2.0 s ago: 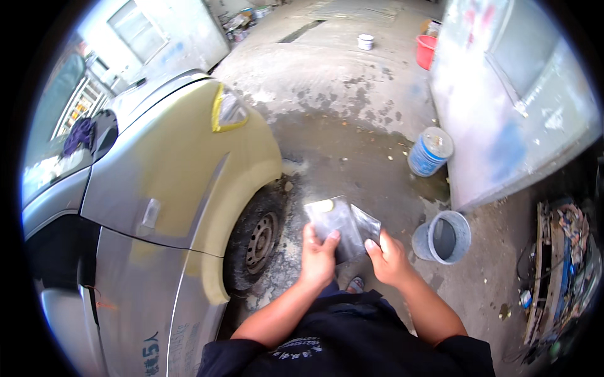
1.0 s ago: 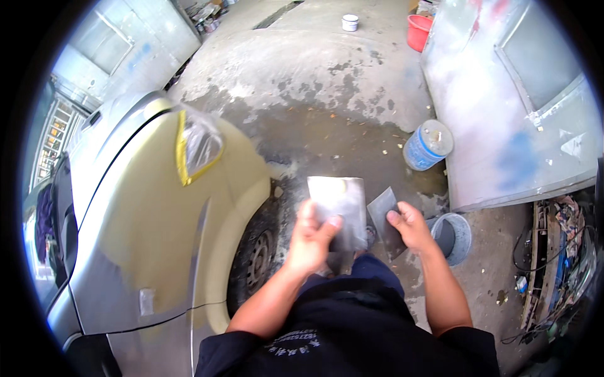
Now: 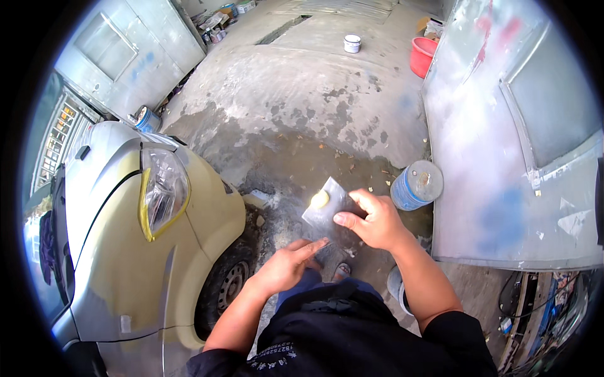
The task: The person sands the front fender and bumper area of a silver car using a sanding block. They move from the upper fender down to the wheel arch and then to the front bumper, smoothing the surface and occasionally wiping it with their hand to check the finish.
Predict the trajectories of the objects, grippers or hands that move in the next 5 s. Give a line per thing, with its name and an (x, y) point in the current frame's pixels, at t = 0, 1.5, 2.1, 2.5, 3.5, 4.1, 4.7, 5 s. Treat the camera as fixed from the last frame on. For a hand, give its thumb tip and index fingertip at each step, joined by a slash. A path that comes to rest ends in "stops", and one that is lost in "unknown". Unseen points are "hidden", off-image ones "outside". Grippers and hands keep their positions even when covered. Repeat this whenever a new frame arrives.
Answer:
large metal putty scraper with yellow filler: (319, 248) (304, 82) (309, 80) (292, 72) (315, 98) (316, 98) (317, 97) (306, 79)
small dark metal scraper: (328, 209) hidden (338, 92) (322, 89) (316, 61) (321, 68) (335, 72) (343, 70)
left hand: (308, 259)/(325, 240) (302, 85)/(289, 78) (309, 81)/(301, 72) (294, 78)/(289, 68) (307, 106)/(309, 93) unknown
right hand: (337, 217)/(344, 202) (337, 121)/(326, 111) (334, 84)/(338, 90) (324, 83)/(328, 84) (321, 58)/(324, 57) (330, 75)/(318, 68) (341, 79)/(331, 72) (350, 72)/(347, 68)

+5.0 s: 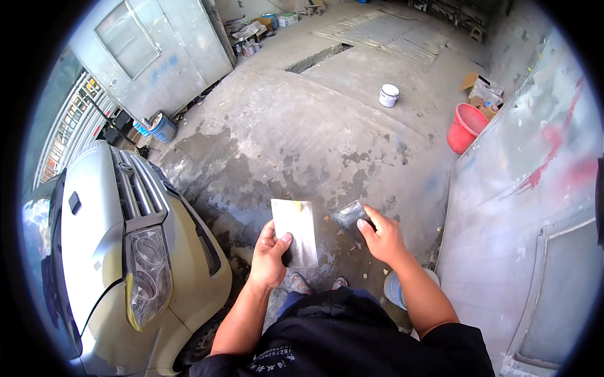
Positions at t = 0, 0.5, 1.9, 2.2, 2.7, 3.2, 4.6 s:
large metal putty scraper with yellow filler: (294, 232) (311, 240) (302, 236) (299, 235) (292, 234) (299, 232) (313, 225)
small dark metal scraper: (351, 217) (343, 256) (338, 241) (338, 243) (322, 241) (346, 232) (340, 238)
left hand: (291, 236)/(290, 219) (309, 242)/(305, 222) (298, 243)/(288, 226) (295, 244)/(284, 227) (290, 244)/(279, 228) (294, 235)/(286, 222) (309, 242)/(313, 215)
right hand: (358, 225)/(358, 211) (339, 244)/(338, 245) (336, 251)/(331, 236) (337, 252)/(330, 234) (328, 261)/(321, 237) (348, 241)/(343, 222) (343, 235)/(354, 228)

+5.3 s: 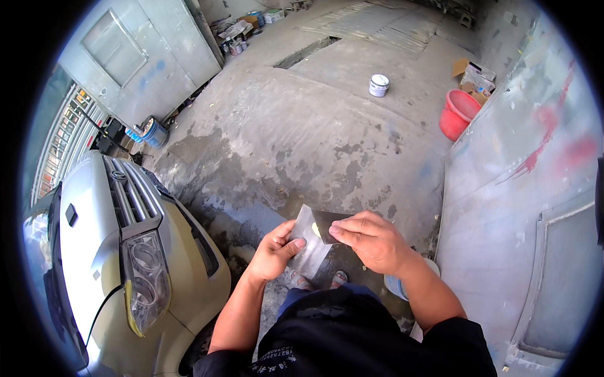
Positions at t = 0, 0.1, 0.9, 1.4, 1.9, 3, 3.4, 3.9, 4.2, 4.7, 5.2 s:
large metal putty scraper with yellow filler: (309, 242) (311, 243) (288, 225) (271, 201) (268, 171) (259, 120) (246, 144) (221, 155) (211, 159) (201, 165) (195, 168)
small dark metal scraper: (331, 226) (335, 222) (346, 219) (282, 234) (271, 202) (271, 133) (260, 155) (240, 164) (232, 164) (223, 165) (217, 167)
left hand: (303, 242)/(308, 222) (305, 243)/(309, 224) (285, 227)/(281, 213) (264, 210)/(265, 198) (217, 223)/(217, 224) (197, 260)/(181, 251) (208, 244)/(199, 237) (216, 281)/(225, 276) (207, 307)/(211, 311) (197, 312)/(199, 307) (191, 322)/(197, 324)
right hand: (348, 240)/(332, 230) (350, 237)/(334, 227) (354, 217)/(359, 193) (280, 222)/(282, 218) (269, 187)/(271, 183) (264, 123)/(265, 124) (253, 146)/(253, 146) (229, 156)/(231, 155) (219, 157)/(220, 156) (208, 163)/(209, 159) (204, 165)/(203, 156)

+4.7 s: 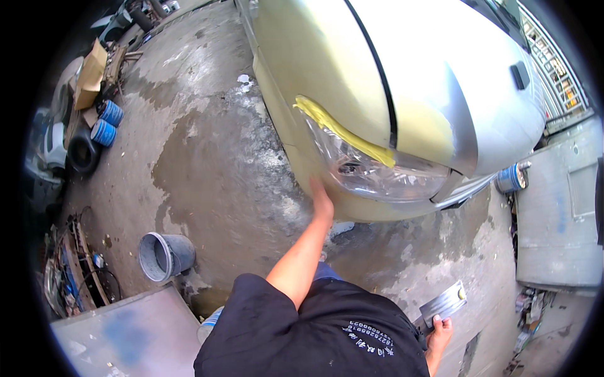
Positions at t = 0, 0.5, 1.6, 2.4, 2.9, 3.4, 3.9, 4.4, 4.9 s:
large metal putty scraper with yellow filler: (443, 303) (446, 298) (436, 309) (431, 308) (429, 310) (427, 309) (422, 318) (423, 320) (421, 324)
small dark metal scraper: (423, 326) (426, 322) hidden hidden (406, 328) (403, 328) (397, 336) stops
left hand: (314, 181)/(320, 176) (309, 154)/(306, 150) (290, 72)/(269, 61) (355, 78)/(309, 33) (349, 38)/outside (395, 154)/(386, 92) (392, 102)/(365, 39) (406, 141)/(402, 83) (429, 145)/(429, 93)
right hand: (437, 314)/(440, 316) (439, 311)/(446, 317) (426, 323)/(430, 330) (421, 321)/(425, 325) (417, 322)/(421, 327) (417, 320)/(420, 325) (412, 328)/(415, 329) stops

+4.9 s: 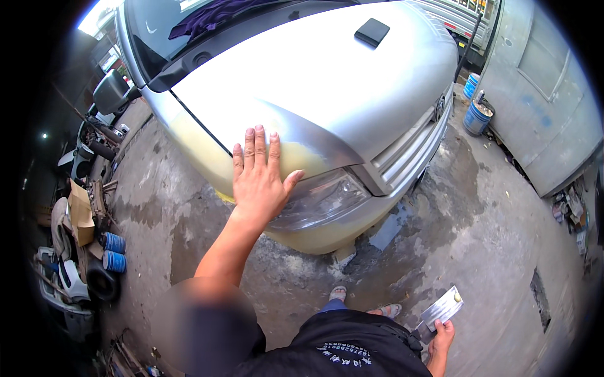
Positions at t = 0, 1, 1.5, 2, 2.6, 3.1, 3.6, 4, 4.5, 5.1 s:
large metal putty scraper with yellow filler: (442, 308) (441, 309) (438, 306) (435, 306) (444, 302) (479, 300) (494, 287) (517, 256) (521, 230) (531, 204)
small dark metal scraper: (425, 333) (424, 333) (422, 330) (420, 330) (431, 326) (462, 320) (480, 303) (505, 269) (515, 241) (527, 214)
left hand: (299, 170)/(272, 133) (315, 174)/(297, 132) (309, 178)/(293, 138) (322, 189)/(315, 146) (335, 217)/(332, 182) (368, 289)/(366, 282) (416, 240)/(406, 242) (480, 130)/(491, 145) (494, 112)/(499, 124) (483, 172)/(476, 175)
right hand: (436, 320)/(439, 316) (436, 320)/(438, 316) (434, 319)/(435, 314) (432, 319)/(433, 316) (443, 314)/(443, 311) (473, 310)/(474, 307) (489, 295)/(489, 294) (513, 263)/(513, 263) (520, 236)/(520, 235) (531, 209)/(530, 209)

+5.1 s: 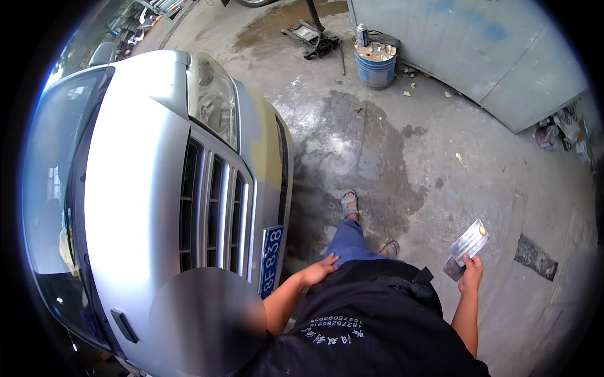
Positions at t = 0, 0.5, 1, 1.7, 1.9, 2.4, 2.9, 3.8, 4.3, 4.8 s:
large metal putty scraper with yellow filler: (469, 242) (455, 210) (467, 188) (458, 127) (447, 110) (420, 72) (405, 75) (377, 116) stops
small dark metal scraper: (454, 269) (439, 239) (455, 214) (452, 150) (441, 130) (417, 89) (405, 87) (379, 124) stops
left hand: (336, 266)/(337, 258) (275, 171)/(274, 148) (273, 153)/(271, 131) (269, 114)/(261, 99) (269, 108)/(255, 100) (275, 116)/(266, 110) (270, 126)/(264, 116) (266, 116)/(258, 113) (276, 127)/(265, 116) (279, 134)/(273, 126)
right hand: (465, 256)/(465, 253) (452, 223)/(453, 226) (466, 199)/(466, 198) (459, 137)/(459, 137) (448, 117)/(447, 117) (423, 78)/(423, 78) (408, 78)/(407, 80) (380, 118)/(380, 120) stops

